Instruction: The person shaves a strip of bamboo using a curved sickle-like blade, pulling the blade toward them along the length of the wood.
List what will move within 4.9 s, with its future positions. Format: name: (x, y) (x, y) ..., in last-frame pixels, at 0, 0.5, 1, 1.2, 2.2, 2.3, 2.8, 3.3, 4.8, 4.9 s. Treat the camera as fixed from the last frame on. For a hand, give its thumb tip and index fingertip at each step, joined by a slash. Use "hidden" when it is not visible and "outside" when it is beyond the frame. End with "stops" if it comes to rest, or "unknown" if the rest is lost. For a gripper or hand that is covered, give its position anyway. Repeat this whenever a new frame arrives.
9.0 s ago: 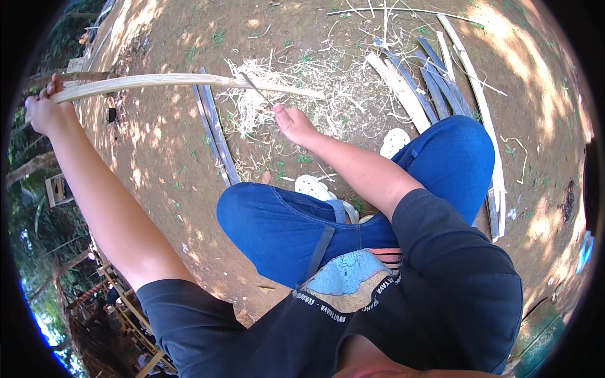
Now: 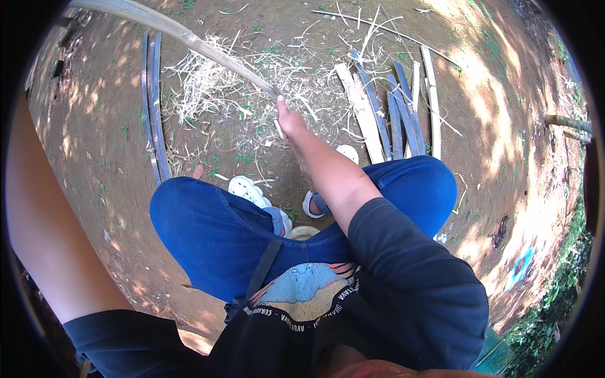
long bamboo strip: hidden hidden hidden (48, 207) (35, 216) (25, 224) hidden (20, 211) (45, 184) (49, 176)
curved sickle with wooden handle: (287, 128) (294, 115) (322, 120) (296, 154) (195, 191) (214, 171) hidden (210, 163) (47, 263) (97, 218)
right hand: (280, 99)/(281, 130) (276, 64)/(275, 85) (327, 70)/(308, 101) (295, 107)/(286, 143) (169, 165)/(197, 190) (195, 144)/(221, 177) unknown

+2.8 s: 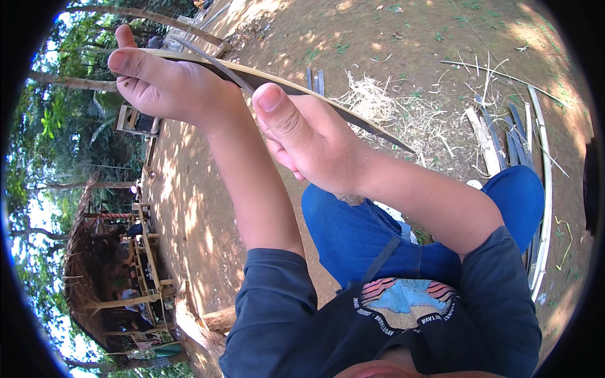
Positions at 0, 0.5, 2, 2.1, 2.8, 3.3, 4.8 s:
long bamboo strip: (279, 84) (271, 88) (304, 86) (302, 87) (282, 102) (298, 97) (298, 100)
curved sickle with wooden handle: (265, 106) (380, 142) (296, 104) (324, 117) (375, 132) (301, 126) (401, 170)
left hand: (107, 66)/(135, 34) (119, 67)/(137, 49) (125, 41)/(145, 20) (127, 47)/(145, 25) (122, 86)/(147, 75) (114, 88)/(153, 60) (131, 81)/(163, 61)
right hand: (281, 85)/(290, 143) (371, 122)/(378, 150) (305, 89)/(315, 142) (326, 99)/(331, 140) (378, 106)/(379, 141) (307, 123)/(317, 158) (389, 139)/(395, 164)

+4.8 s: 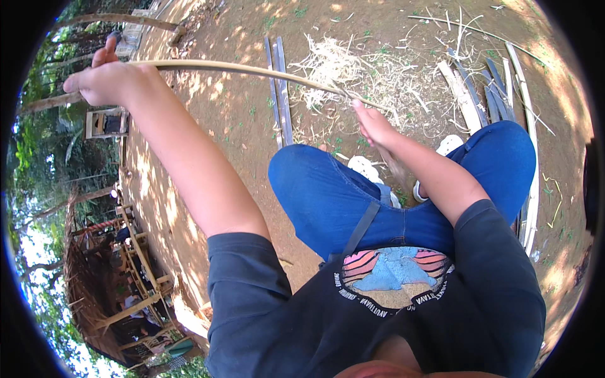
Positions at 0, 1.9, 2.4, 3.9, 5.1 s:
long bamboo strip: (246, 69) (259, 66) (250, 69) (253, 72) (446, 4)
curved sickle with wooden handle: (372, 130) (355, 116) (329, 117) (390, 136) (447, 53)
left hand: (71, 93)/(100, 61) (56, 94)/(85, 62) (56, 101)/(86, 67) (59, 102)/(72, 59) (365, 102)/(374, 118)
right hand: (356, 99)/(365, 124) (344, 88)/(353, 119) (319, 86)/(328, 122) (379, 98)/(379, 124) outside

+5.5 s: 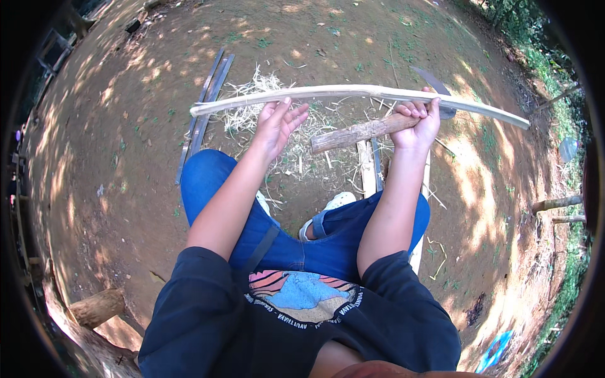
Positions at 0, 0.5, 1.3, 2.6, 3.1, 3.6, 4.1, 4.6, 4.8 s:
long bamboo strip: (359, 91) (245, 44) (288, 55) (288, 50) (286, 48) (295, 48) (266, 46) (295, 41) (292, 34)
curved sickle with wooden handle: (392, 123) (344, 163) (327, 107) (313, 108) (343, 101) (331, 76) (378, 88) (365, 6) (373, 3)
left hand: (286, 97)/(290, 94) (235, 26)/(236, 14) (290, 67)/(298, 50) (294, 80)/(289, 46) (291, 81)/(284, 45) (297, 86)/(291, 53) (266, 73)/(271, 52) (288, 83)/(297, 62) (284, 82)/(293, 61)
right hand: (439, 101)/(425, 91) (376, 142)/(357, 147) (322, 83)/(316, 87) (308, 80)/(307, 94) (337, 62)/(334, 61) (317, 38)/(311, 47) (376, 45)/(385, 51) outside outside

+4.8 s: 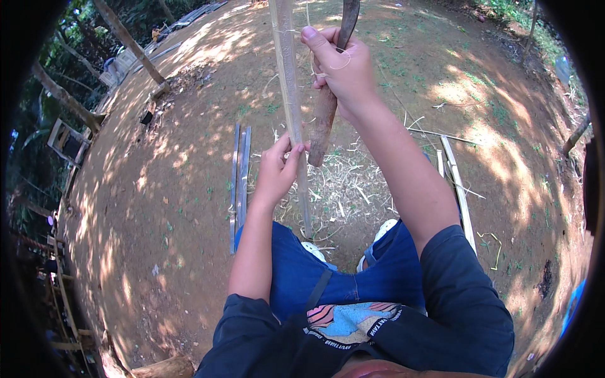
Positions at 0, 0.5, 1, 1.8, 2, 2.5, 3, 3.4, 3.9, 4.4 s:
long bamboo strip: (292, 104) (305, 108) (255, 125) (236, 149) (250, 144) (260, 140) (262, 131) (261, 131) (265, 124) (269, 125)
curved sickle with wooden handle: (337, 61) (387, 36) (443, 72) (322, 189) (304, 186) (317, 197) (320, 194) (325, 200) stops
left hand: (301, 145)/(301, 125) (309, 148)/(312, 137) (270, 140)/(258, 123) (221, 132)/(229, 144) (232, 125)/(240, 139) (229, 114)/(240, 127) (237, 102)/(242, 112) (239, 100)/(236, 109) (242, 89)/(239, 95) (244, 89)/(245, 93)
right hand: (305, 29)/(309, 43) outside/(370, 11) (419, 32)/(424, 37) (311, 185)/(311, 197) (299, 186)/(302, 197) (311, 196)/(314, 206) (315, 198)/(317, 206) (318, 203)/(321, 209) stops

